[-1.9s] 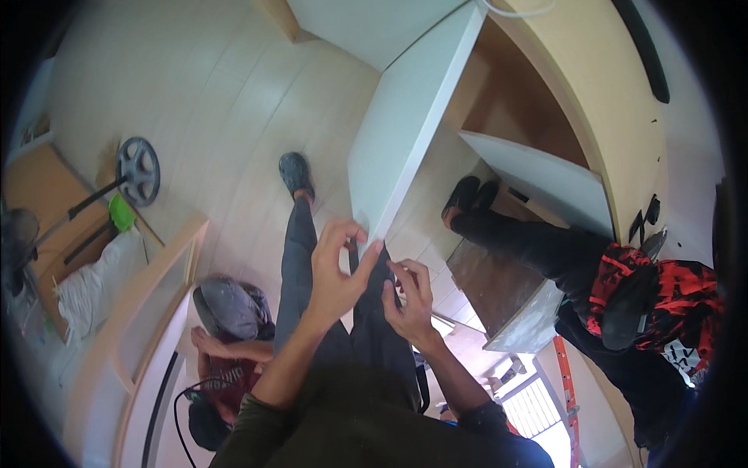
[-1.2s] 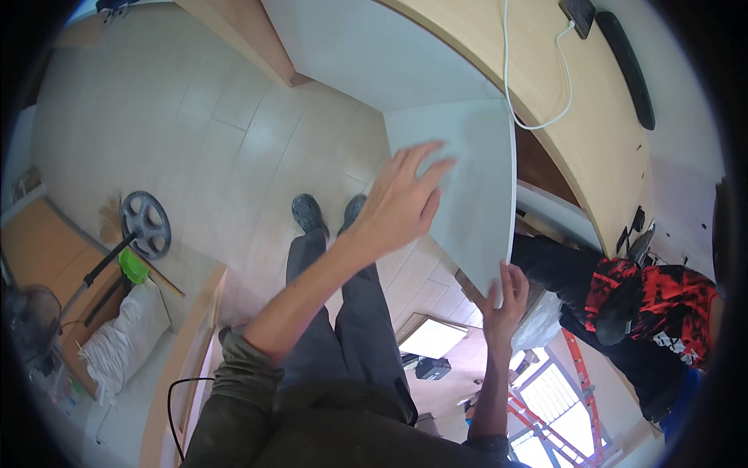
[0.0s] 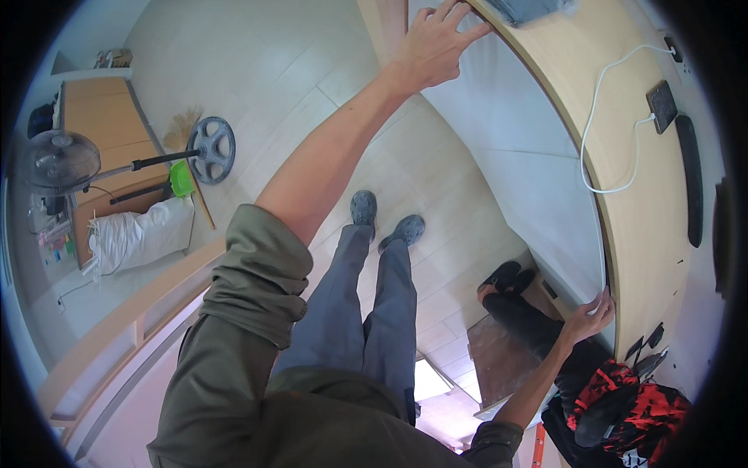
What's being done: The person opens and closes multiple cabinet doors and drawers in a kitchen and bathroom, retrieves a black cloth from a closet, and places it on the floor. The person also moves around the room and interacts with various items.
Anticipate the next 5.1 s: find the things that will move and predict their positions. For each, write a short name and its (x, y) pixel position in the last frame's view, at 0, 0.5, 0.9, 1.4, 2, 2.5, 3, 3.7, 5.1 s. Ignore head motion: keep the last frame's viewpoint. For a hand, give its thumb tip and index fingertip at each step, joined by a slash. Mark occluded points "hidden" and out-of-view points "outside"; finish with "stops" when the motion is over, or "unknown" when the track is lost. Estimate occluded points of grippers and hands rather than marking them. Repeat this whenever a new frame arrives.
white cabinet door: (491, 96) (487, 97) (469, 100) (437, 102) (446, 111) (468, 89) (471, 83) (475, 92) (475, 92)
left hand: (454, 45)/(493, 22) (448, 48)/(490, 28) (449, 53)/(481, 28) (403, 46)/(451, 34) (401, 77)/(420, 50) (342, 262)/(337, 251) (332, 248)/(325, 250) (294, 259)/(287, 258) (380, 146)/(380, 139)
right hand: (601, 296)/(609, 287) (604, 292)/(610, 288) (537, 210)/(562, 192) (476, 190)/(495, 188) (458, 192)/(470, 205) (532, 177)/(535, 194) (553, 153)/(543, 172) (443, 270)/(448, 268) (319, 328)/(313, 325)

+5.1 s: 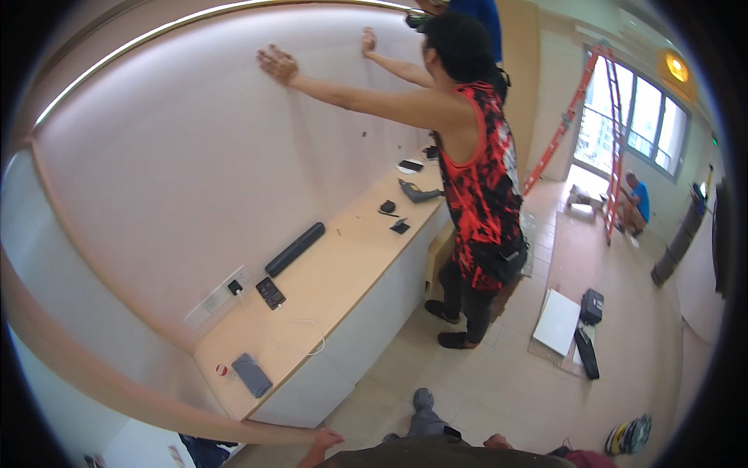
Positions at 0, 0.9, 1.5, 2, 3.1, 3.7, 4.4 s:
left hand: (346, 438)/(343, 439) (426, 415)/(422, 418) (485, 390)/(479, 388) (559, 333)/(555, 328) (652, 337)/(652, 333) unknown
right hand: (486, 443)/(487, 448) (531, 441)/(529, 443) (539, 447)/(536, 450) (595, 418)/(591, 420) (667, 402)/(665, 404) (652, 396)/(649, 397) unknown

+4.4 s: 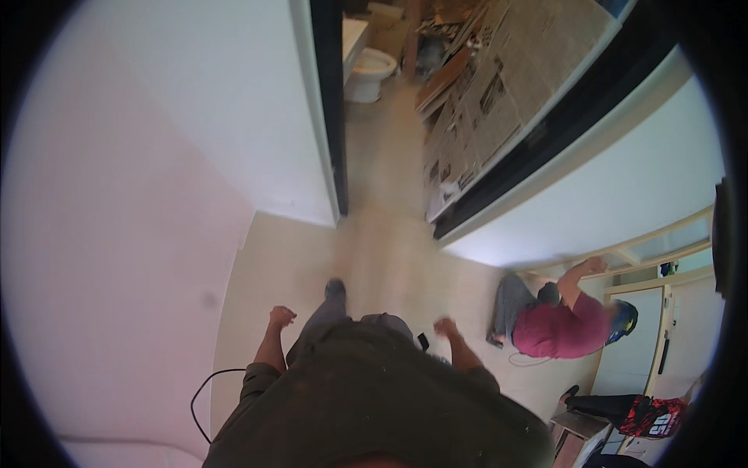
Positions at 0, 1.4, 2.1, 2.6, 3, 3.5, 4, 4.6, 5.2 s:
left hand: (296, 315)/(293, 317) (399, 88)/(398, 90) (386, 24)/(387, 28) outside outside stops
right hand: (432, 323)/(432, 327) (421, 92)/(422, 97) (390, 44)/(391, 47) outside outside outside outside outside outside

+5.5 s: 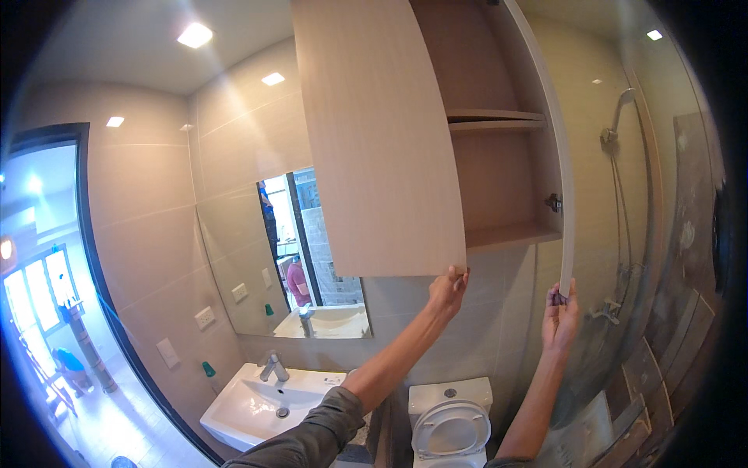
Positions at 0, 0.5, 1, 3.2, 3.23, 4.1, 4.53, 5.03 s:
light wood cabinet door: (559, 135) (565, 145) (565, 160) (538, 163) (533, 160) (496, 123) (495, 122) (499, 129)
light wood cabinet door: (380, 135) (382, 140) (362, 155) (390, 168) (390, 165) (381, 143) (345, 145) (345, 145)
left hand: (450, 266)/(460, 268) (438, 291)/(444, 290) (392, 318)/(402, 317) (455, 270)/(453, 279) (455, 269)/(453, 278) (438, 262)/(440, 265) (428, 263)/(432, 265) (430, 269)/(433, 263)
right hand: (576, 286)/(567, 281) (571, 290)/(562, 282) (570, 289)/(560, 282) (552, 291)/(549, 287) (546, 289)/(543, 287) (486, 256)/(492, 264) (483, 253)/(488, 261) (484, 255)/(481, 258)

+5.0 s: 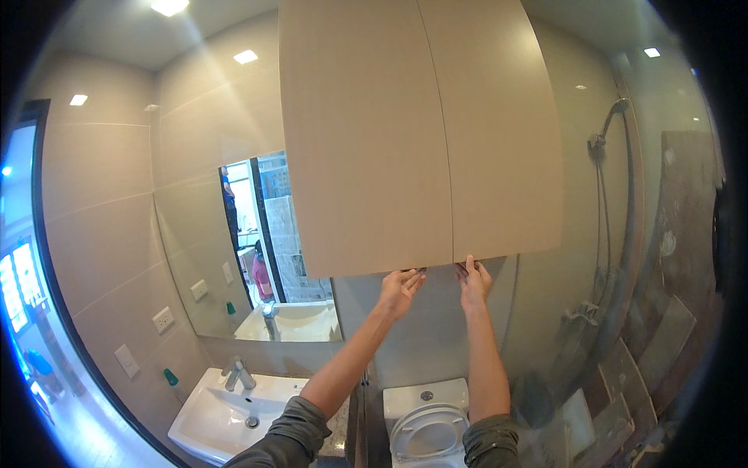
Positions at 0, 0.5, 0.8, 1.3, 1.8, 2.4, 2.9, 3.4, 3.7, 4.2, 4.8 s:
light wood cabinet door: (500, 123) (470, 83) (470, 83) (470, 83) (470, 83) (470, 83) hidden hidden hidden hidden hidden
left hand: (411, 271)/(413, 264) (385, 318)/(387, 305) (306, 402)/(307, 394) (191, 419)/(187, 421) (163, 434)/(164, 437) (130, 436)/(133, 441) (122, 450)/(126, 451) (114, 447)/(118, 456) (91, 441)/(93, 449) unknown
right hand: (469, 257)/(465, 259) (445, 288)/(443, 283) (405, 381)/(403, 380) outside outside outside outside outside outside (165, 463)/(169, 462) (110, 424)/(113, 425)

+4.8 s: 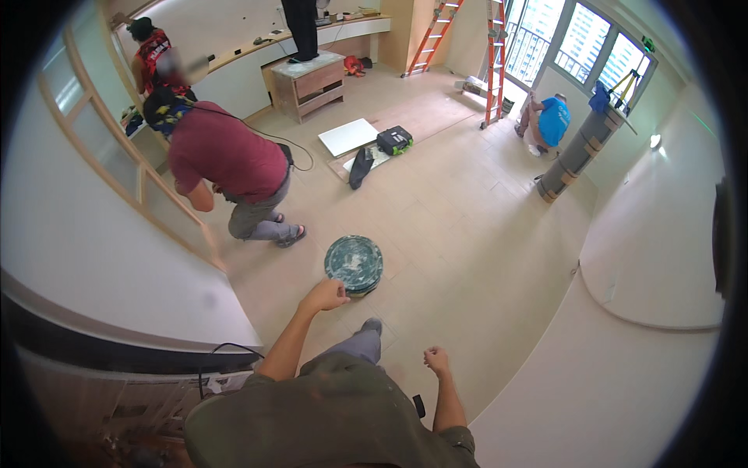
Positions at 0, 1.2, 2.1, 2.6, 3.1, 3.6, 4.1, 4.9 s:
left hand: (349, 302)/(342, 298) (437, 184)/(437, 184) (415, 137)/(411, 137) (401, 132)/(401, 136) (423, 121)/(420, 123) (438, 105)/(436, 106) (435, 99)/(433, 100) (442, 73)/(442, 74)
right hand: (426, 352)/(426, 353) (512, 252)/(512, 255) (484, 200)/(486, 204) (453, 164)/(454, 167) (474, 157)/(475, 160) (491, 149)/(491, 152) (494, 119)/(493, 121) (475, 81)/(476, 83)

